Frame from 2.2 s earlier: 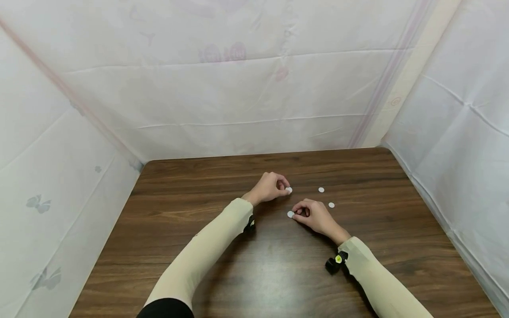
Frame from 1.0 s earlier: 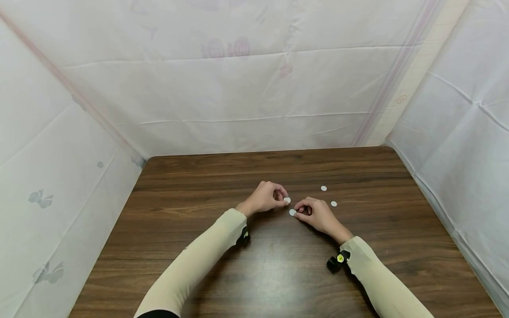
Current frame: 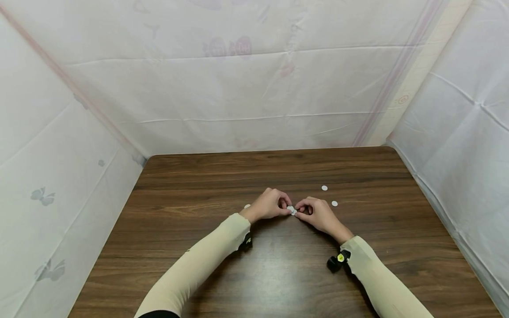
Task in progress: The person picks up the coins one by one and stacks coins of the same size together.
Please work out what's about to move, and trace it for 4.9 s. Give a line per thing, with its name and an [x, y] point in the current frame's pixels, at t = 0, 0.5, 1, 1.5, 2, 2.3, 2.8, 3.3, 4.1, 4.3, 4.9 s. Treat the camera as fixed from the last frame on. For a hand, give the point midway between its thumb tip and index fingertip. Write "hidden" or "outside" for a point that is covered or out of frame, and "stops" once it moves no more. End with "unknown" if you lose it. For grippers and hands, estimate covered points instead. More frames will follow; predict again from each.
right hand: [290, 213] [289, 213] [289, 213] [289, 212] [289, 212] [289, 212] [290, 213] [298, 209] [319, 201] [326, 201] [328, 204]

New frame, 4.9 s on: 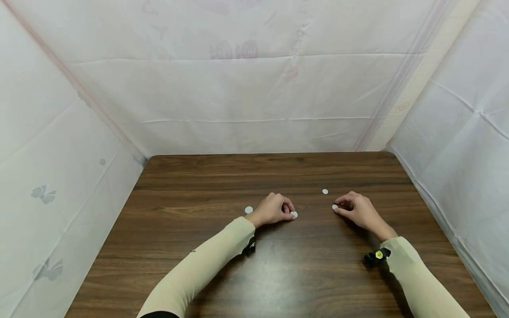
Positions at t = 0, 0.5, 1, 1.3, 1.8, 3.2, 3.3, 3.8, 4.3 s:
small silver coin: [335, 207] [335, 207] [335, 208] [335, 208] [332, 210] [324, 213] stops
right hand: [329, 207] [330, 207] [330, 209] [330, 209] [328, 211] [318, 214] stops

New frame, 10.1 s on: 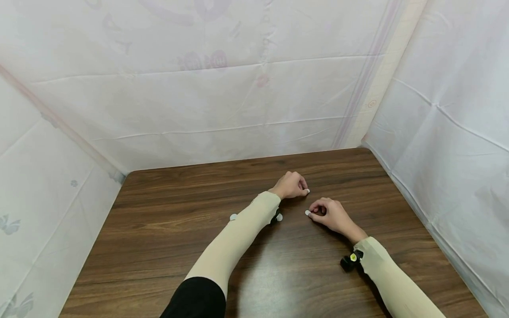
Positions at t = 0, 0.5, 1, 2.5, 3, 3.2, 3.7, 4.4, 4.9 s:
small silver coin: [307, 191] [306, 190] [306, 194] [304, 202] [304, 204] [304, 205] [305, 207] stops
left hand: [302, 191] [301, 191] [301, 194] [299, 203] [298, 205] [298, 206] [299, 207] stops

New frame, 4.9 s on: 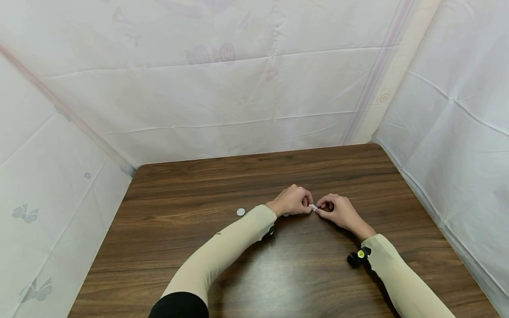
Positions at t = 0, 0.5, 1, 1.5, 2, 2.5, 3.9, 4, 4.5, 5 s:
left hand: [305, 207] [306, 207] [306, 208] [308, 208] [307, 207] [307, 208] [306, 206] [305, 203] [300, 195] [292, 189]

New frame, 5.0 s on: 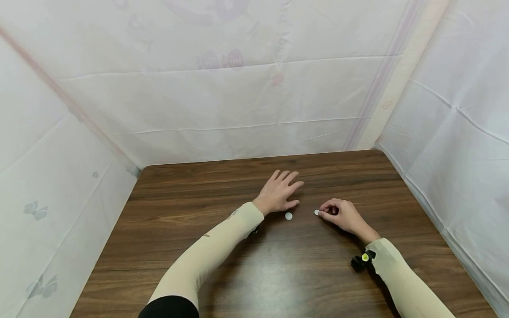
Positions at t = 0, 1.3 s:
left hand: [295, 192] [222, 174]

